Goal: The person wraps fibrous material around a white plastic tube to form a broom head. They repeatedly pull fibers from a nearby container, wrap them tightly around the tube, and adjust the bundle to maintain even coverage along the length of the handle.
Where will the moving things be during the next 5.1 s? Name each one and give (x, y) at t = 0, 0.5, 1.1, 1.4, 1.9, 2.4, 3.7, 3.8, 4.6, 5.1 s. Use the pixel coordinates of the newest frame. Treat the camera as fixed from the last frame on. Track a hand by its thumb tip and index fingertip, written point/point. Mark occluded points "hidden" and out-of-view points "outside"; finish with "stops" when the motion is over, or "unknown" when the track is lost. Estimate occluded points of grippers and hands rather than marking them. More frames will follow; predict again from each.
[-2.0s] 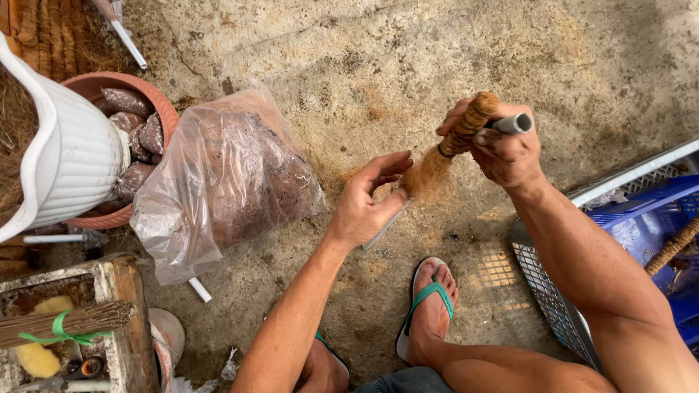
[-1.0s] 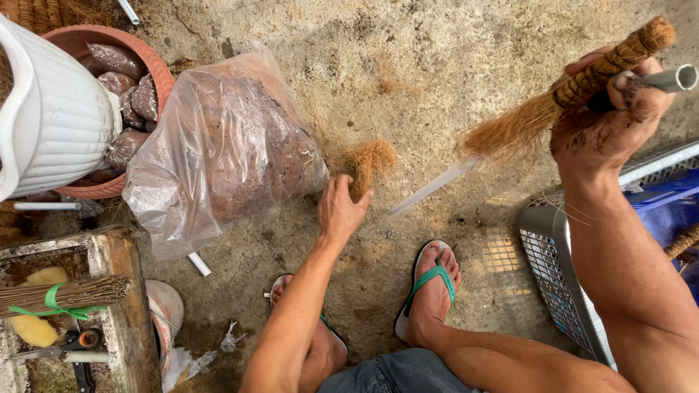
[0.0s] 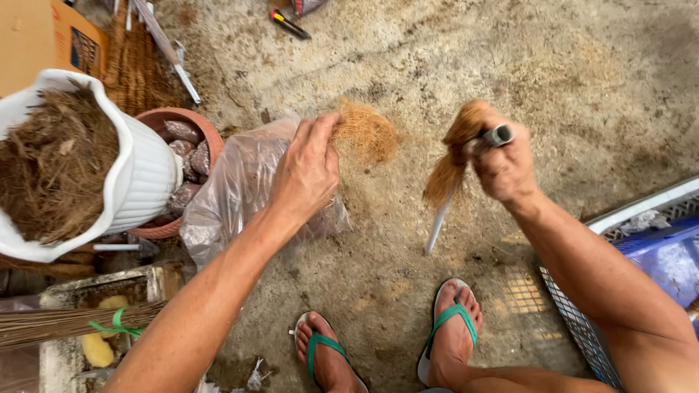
white tube wrapped in coconut fiber: (449, 172) (410, 186) (401, 191) (431, 187) (421, 180) (403, 193) (427, 150) (434, 146) (449, 141) (444, 145)
short gray pipe spool with black thread: (491, 139) (457, 157) (435, 152) (459, 136) (445, 134) (443, 154) (477, 117) (484, 111) (493, 115) (488, 120)
loose tuft of coconut fiber: (364, 133) (364, 142) (388, 133) (296, 112) (279, 134) (350, 132) (395, 167) (404, 160) (433, 155) (430, 153)
left hand: (324, 151)/(339, 122) (347, 152)/(347, 150) (371, 131)/(372, 134) (282, 119)/(280, 110) (262, 142)/(252, 131) (336, 139)/(339, 139) (383, 183)/(375, 194) (392, 182)/(386, 188) (438, 180)/(437, 181) (438, 171)/(438, 163)
right hand: (481, 138)/(458, 149) (450, 165)/(419, 153) (419, 165)/(419, 174) (445, 151)/(435, 154) (435, 146)/(418, 138) (420, 166)/(409, 153) (444, 125)/(448, 121) (446, 119)/(452, 118) (455, 121)/(461, 109) (454, 126)/(458, 108)

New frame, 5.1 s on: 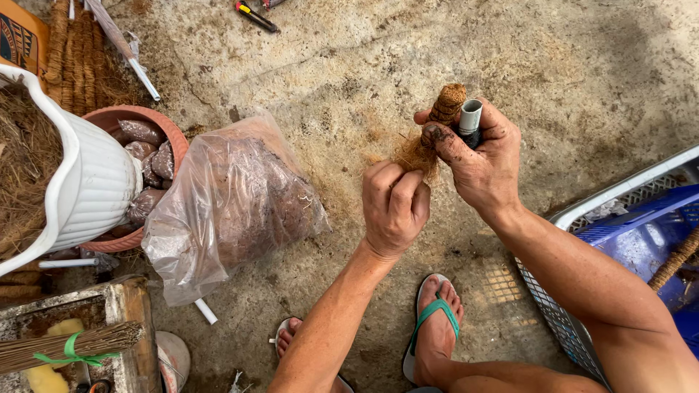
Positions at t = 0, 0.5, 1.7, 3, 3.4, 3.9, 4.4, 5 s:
white tube wrapped in coconut fiber: (425, 150) (421, 150) (418, 151) (417, 157) (418, 159) (420, 162) (416, 164) (410, 175)
short gray pipe spool with black thread: (470, 122) (467, 122) (461, 125) (461, 129) (463, 130) (460, 133) (455, 138) (483, 125)
left hand: (420, 176)/(419, 170) (420, 176)/(401, 166) (421, 169)/(411, 166) (413, 165)/(407, 164) (415, 166)/(405, 152) (418, 166)/(406, 148) (412, 171)/(405, 155) (406, 171)/(409, 158)
right hand: (434, 129)/(437, 110) (434, 140)/(432, 114) (424, 138)/(427, 117) (425, 140)/(426, 123) (428, 140)/(426, 125) (424, 145)/(423, 129) (418, 156)/(417, 139) (471, 134)/(449, 135)

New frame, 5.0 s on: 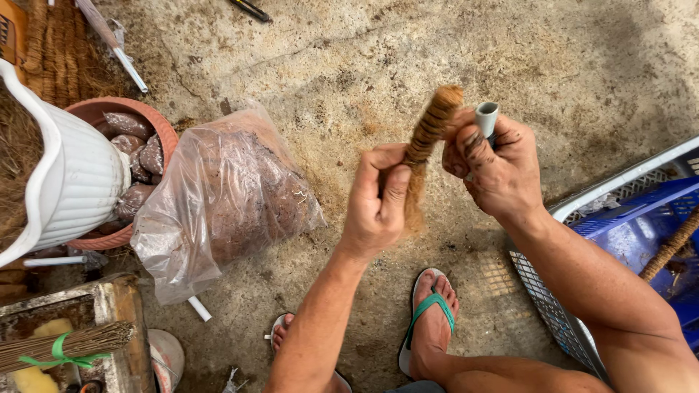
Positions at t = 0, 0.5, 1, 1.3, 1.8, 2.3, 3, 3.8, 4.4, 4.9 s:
white tube wrapped in coconut fiber: (410, 175) (386, 169) (408, 178) (416, 178) (412, 178) (408, 178) (405, 181) (403, 177) (397, 180) (381, 186)
short gray pipe spool with black thread: (485, 123) (498, 145) (461, 167) (470, 164) (470, 183) (463, 188) (465, 164) (453, 165) (458, 170) (454, 175)
left hand: (406, 171)/(409, 157) (383, 146)/(388, 139) (420, 170)/(412, 160) (419, 173)/(424, 164) (417, 178)/(419, 157) (408, 184)/(407, 163) (412, 185)/(411, 170) (411, 185)/(387, 139) (413, 187)/(400, 187) (417, 189)/(406, 193)
right hand: (473, 133)/(450, 133) (461, 155)/(456, 138) (421, 183)/(433, 159) (429, 178)/(439, 163) (429, 182)/(437, 165) (427, 186)/(437, 167) (426, 177)/(433, 172) (427, 177)/(423, 176) (428, 177)/(429, 174) (425, 181)/(419, 180)

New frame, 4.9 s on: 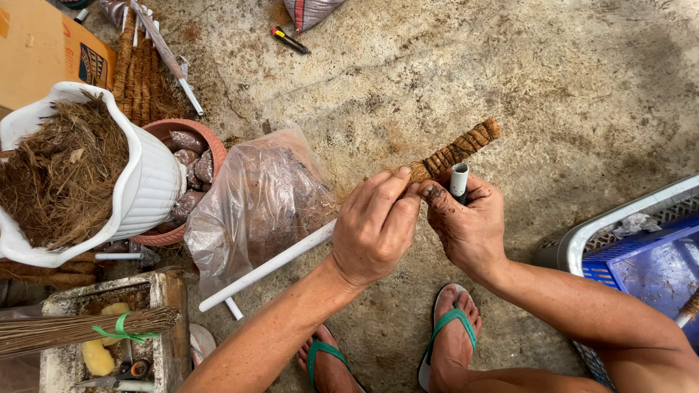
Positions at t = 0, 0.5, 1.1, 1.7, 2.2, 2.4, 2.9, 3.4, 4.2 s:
white tube wrapped in coconut fiber: (389, 191) (406, 178) (428, 182) (425, 191) (406, 196) (408, 196) (417, 187) (414, 200) (375, 199)
short gray pipe spool with black thread: (459, 183) (461, 178) (473, 171) (476, 165) (451, 177) (453, 175) (449, 187) (448, 208) (476, 169)
left hand: (420, 193)/(409, 196) (419, 184)/(407, 188) (418, 189)/(421, 181) (444, 218)/(426, 189) (428, 226)/(422, 187) (430, 223)/(421, 188) (425, 226)/(404, 159) (420, 226)/(408, 152) (399, 199)/(404, 160)
right hand: (431, 188)/(426, 187) (438, 180)/(438, 165) (449, 179)/(443, 180) (456, 174)/(444, 160) (424, 188)/(418, 176) (426, 182)/(419, 172) (416, 190)/(427, 182) (411, 216)/(420, 194) (454, 173)/(438, 161)

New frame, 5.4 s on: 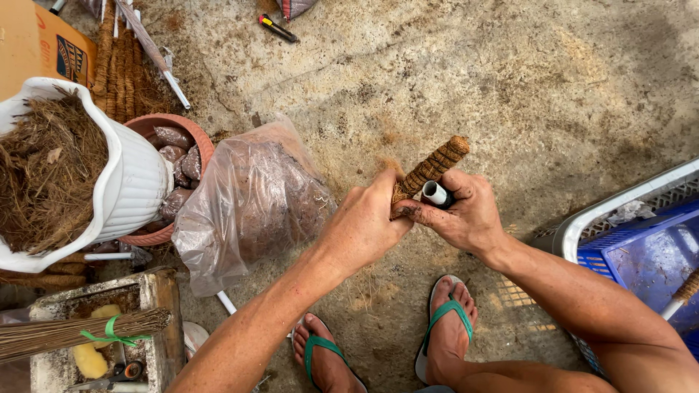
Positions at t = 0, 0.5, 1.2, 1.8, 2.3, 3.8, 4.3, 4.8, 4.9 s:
white tube wrapped in coconut fiber: (391, 199) (361, 182) (334, 220) (336, 228) (360, 218) (353, 216) (362, 202) (389, 184) (390, 185)
short gray pipe spool with black thread: (436, 194) (419, 216) (411, 242) (431, 197) (432, 181) (469, 183) (536, 222) (453, 181) (455, 180)
left hand: (407, 218)/(397, 189) (375, 193)/(369, 196) (366, 208)/(367, 205) (380, 225)/(379, 226) (387, 223)/(382, 207) (407, 208)/(399, 209) (390, 179)/(386, 183) (401, 166)/(404, 159) (416, 174)/(409, 162)
right hand: (403, 210)/(412, 186) (407, 220)/(398, 196) (412, 230)/(403, 216) (421, 217)/(413, 213) (413, 209)/(411, 202) (425, 180)/(455, 183) (486, 251)/(514, 241) (436, 180)/(431, 184) (430, 186)/(423, 174)

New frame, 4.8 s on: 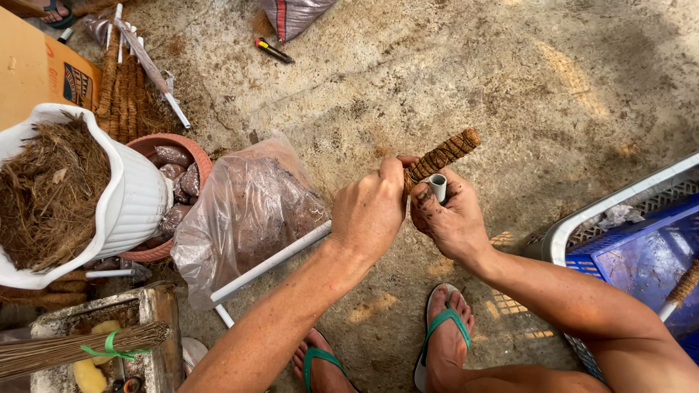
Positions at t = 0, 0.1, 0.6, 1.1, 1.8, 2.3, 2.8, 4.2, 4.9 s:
white tube wrapped in coconut fiber: (377, 192) (377, 193) (395, 194) (402, 190) (389, 194) (351, 201) (339, 226) (376, 256) (365, 196)
short gray pipe spool with black thread: (437, 188) (438, 188) (448, 192) (456, 188) (446, 201) (419, 233) (421, 251) (453, 176) (457, 274)
left hand: (388, 175)/(391, 168) (402, 182)/(395, 171) (411, 217)/(400, 186) (410, 200)/(423, 186) (395, 198)/(412, 180) (380, 195)/(374, 184) (378, 228)/(379, 217) (409, 262)/(401, 256) (375, 189)/(370, 187)
right hand: (420, 188)/(417, 192) (414, 193)/(409, 182) (411, 197)/(416, 177) (420, 192)/(424, 173) (421, 199)/(425, 199) (410, 219)/(413, 203) (433, 234)/(425, 218) (442, 187)/(427, 197) (418, 280)/(416, 261)

